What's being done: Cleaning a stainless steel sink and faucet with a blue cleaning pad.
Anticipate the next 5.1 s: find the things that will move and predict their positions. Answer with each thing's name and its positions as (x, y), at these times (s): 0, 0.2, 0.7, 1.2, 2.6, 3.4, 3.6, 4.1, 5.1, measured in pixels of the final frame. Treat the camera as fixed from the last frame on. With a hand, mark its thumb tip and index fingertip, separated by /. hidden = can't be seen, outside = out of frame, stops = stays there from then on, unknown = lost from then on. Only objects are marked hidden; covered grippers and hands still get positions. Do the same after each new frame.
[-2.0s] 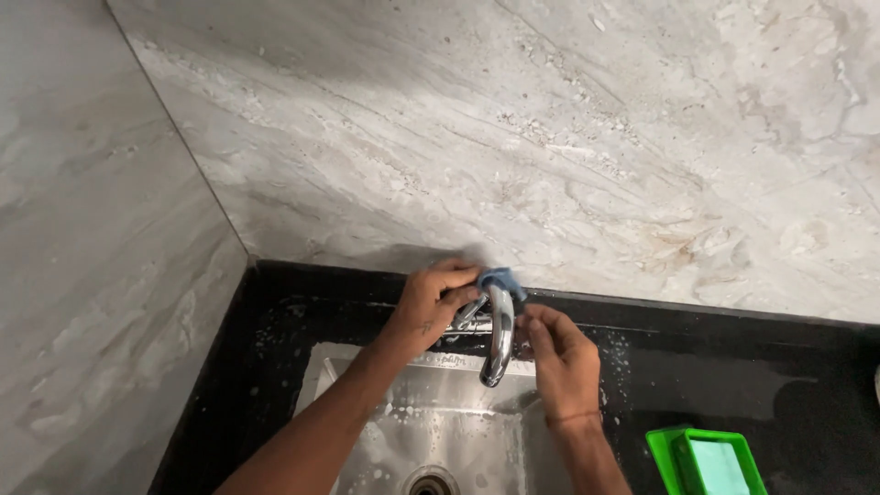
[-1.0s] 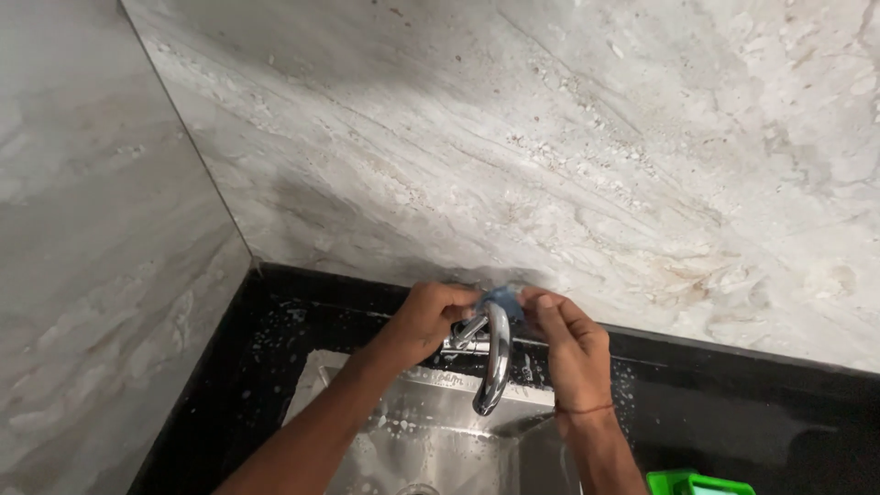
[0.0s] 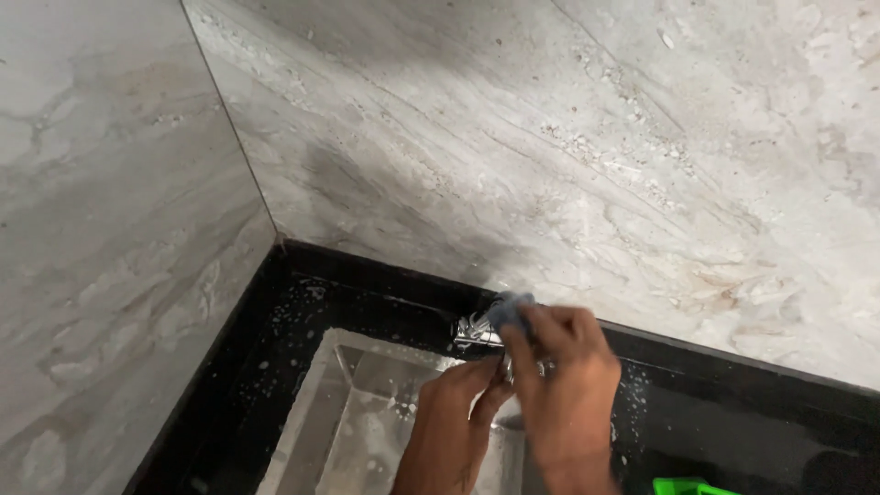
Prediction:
blue cleaning pad: (510, 312) (520, 287) (523, 325) (518, 337) (514, 298) (529, 311) (527, 309) (527, 306) (500, 299)
left hand: (503, 388)/(508, 364) (505, 385)/(506, 369) (508, 388)/(500, 382) (507, 392)/(508, 378) (489, 317)/(494, 295) (507, 306)/(523, 296) (498, 311)/(512, 302) (518, 311)/(536, 271) (510, 360)/(516, 380)
right hand: (512, 320)/(525, 300) (523, 302)/(537, 285) (527, 322)/(540, 319) (506, 339)/(537, 311) (606, 379)/(603, 355) (569, 350)/(563, 336) (568, 351)/(563, 337) (565, 312)/(546, 294) (502, 294)/(518, 312)

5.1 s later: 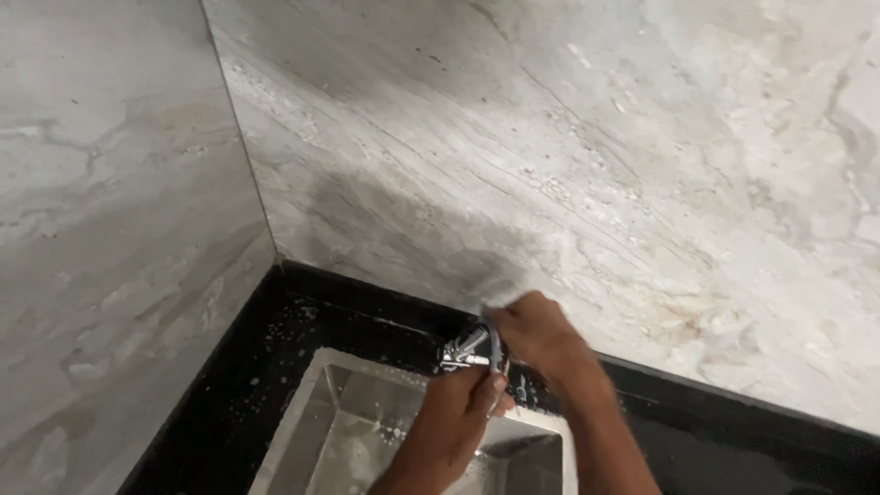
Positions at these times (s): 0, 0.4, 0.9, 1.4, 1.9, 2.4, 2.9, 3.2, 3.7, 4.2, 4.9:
blue cleaning pad: (488, 316) (497, 337) (504, 335) (501, 338) (497, 377) (491, 396) (490, 406) (483, 398) (490, 389) (479, 361) (479, 432)
left hand: (496, 372)/(501, 391) (480, 351)/(481, 375) (488, 327)/(485, 317) (484, 324)/(482, 340) (469, 354)/(481, 378) (457, 373)/(472, 385) (468, 385)/(470, 382) (470, 385)/(471, 358) (478, 393)/(476, 364) (482, 396)/(480, 369) (483, 404)/(479, 375)
right hand: (490, 311)/(505, 328) (508, 328)/(508, 335) (522, 339)/(531, 310) (528, 350)/(526, 322) (548, 356)/(541, 345) (530, 375)/(519, 372) (511, 397)/(507, 388) (502, 384)/(499, 377) (500, 374)/(506, 368) (511, 364)/(489, 365) (494, 412)/(484, 400)

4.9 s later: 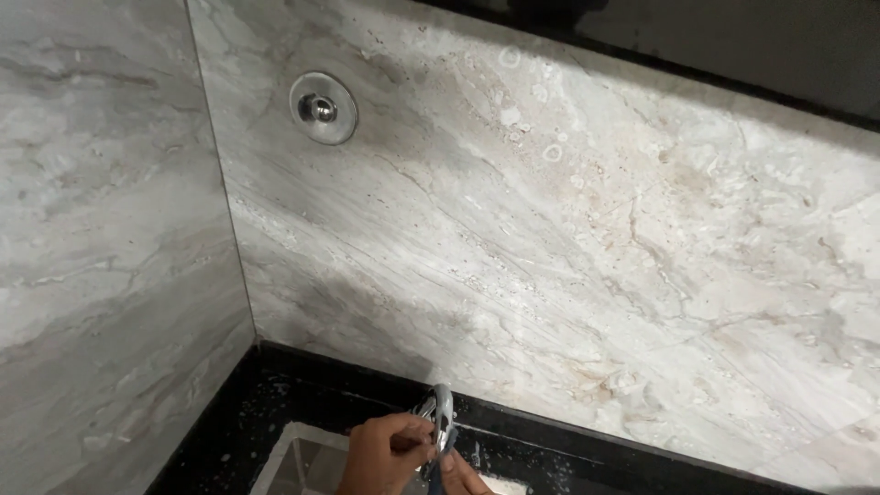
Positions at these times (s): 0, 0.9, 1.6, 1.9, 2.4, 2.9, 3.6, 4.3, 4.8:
blue cleaning pad: (436, 476) (443, 428) (438, 407) (444, 399) (432, 412) (437, 434) (442, 459) (457, 453) (451, 402)
left hand: (432, 449)/(430, 426) (421, 431)/(425, 419) (435, 447)/(433, 424) (430, 434)/(427, 426) (410, 423)/(414, 412) (419, 454)/(415, 438) (412, 445)/(423, 441) (418, 447)/(424, 435) (433, 432)/(438, 406)
right hand: (452, 459)/(445, 450) (448, 433)/(459, 428) (448, 408)/(457, 410) (443, 412)/(457, 411) (444, 431)/(434, 401) (477, 431)/(479, 408) (485, 444)/(480, 437) (458, 457)/(477, 443) (486, 428)/(472, 411)

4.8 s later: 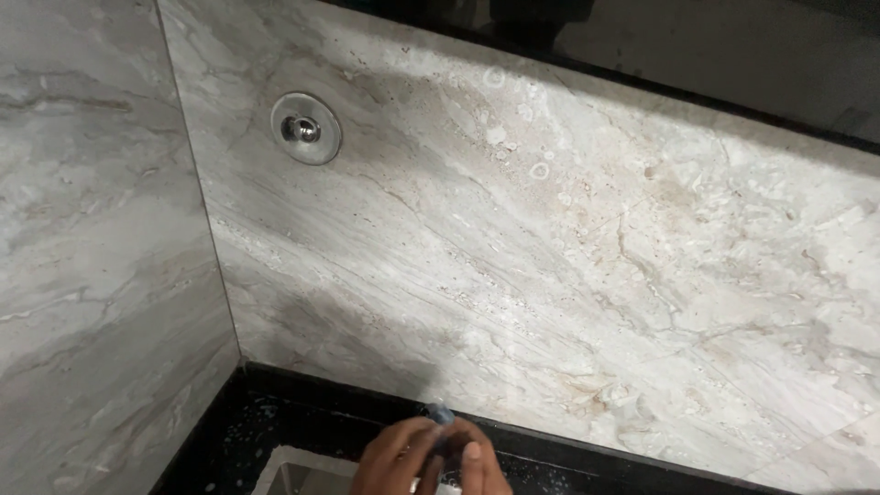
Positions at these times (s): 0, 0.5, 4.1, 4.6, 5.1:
blue cleaning pad: (441, 418) (441, 416) hidden outside (367, 447)
left hand: (423, 450)/(427, 423) (412, 410)/(420, 412) unknown
right hand: (478, 442)/(463, 424) (503, 450)/(496, 441) unknown

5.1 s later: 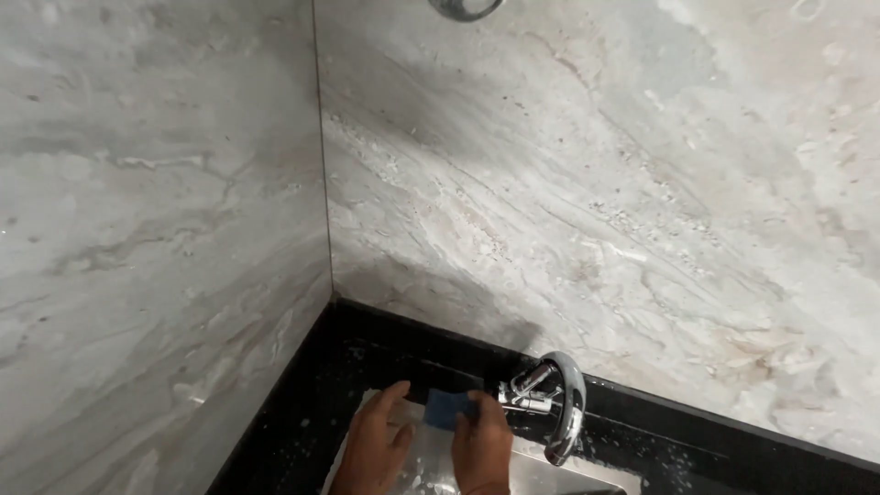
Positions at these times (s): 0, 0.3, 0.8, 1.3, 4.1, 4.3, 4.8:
blue cleaning pad: (448, 408) (440, 390) (447, 379) (445, 379) (372, 368) (362, 366) (379, 360)
left hand: (412, 430)/(407, 386) (402, 437)/(413, 404) (380, 450)/(391, 435) (389, 458)/(388, 451) (377, 439)/(370, 455) stops
right hand: (462, 416)/(471, 395) (440, 420)/(438, 388) (438, 402)/(442, 380) (432, 400)/(443, 389) (381, 380)/(380, 368) (374, 381)/(374, 370) (385, 377)/(384, 362)

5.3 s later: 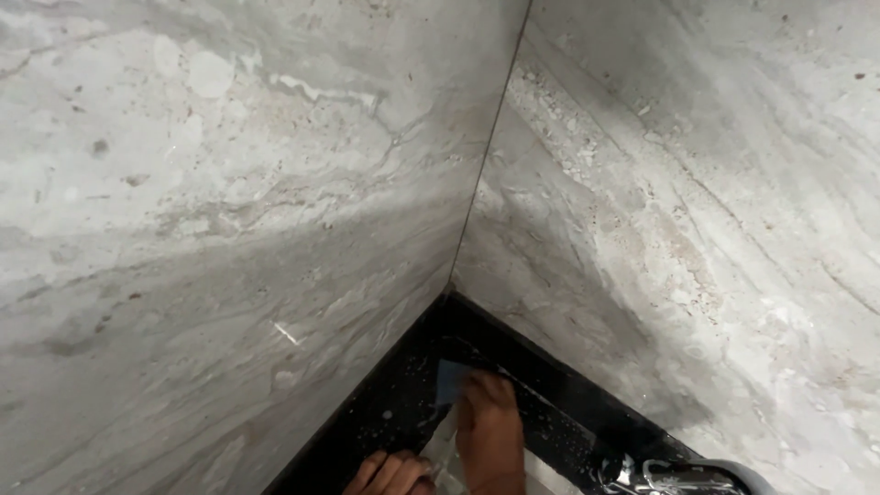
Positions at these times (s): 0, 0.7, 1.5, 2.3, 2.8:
blue cleaning pad: (454, 382) (419, 405) (406, 407) (391, 426) (473, 399)
left hand: (427, 477)/(416, 491) (430, 482)/(417, 492) outside outside (364, 494)/outside
right hand: (465, 407)/(457, 392) (437, 415)/(435, 405) (423, 431)/(413, 418) (399, 443)/(390, 429) (476, 422)/(474, 408)

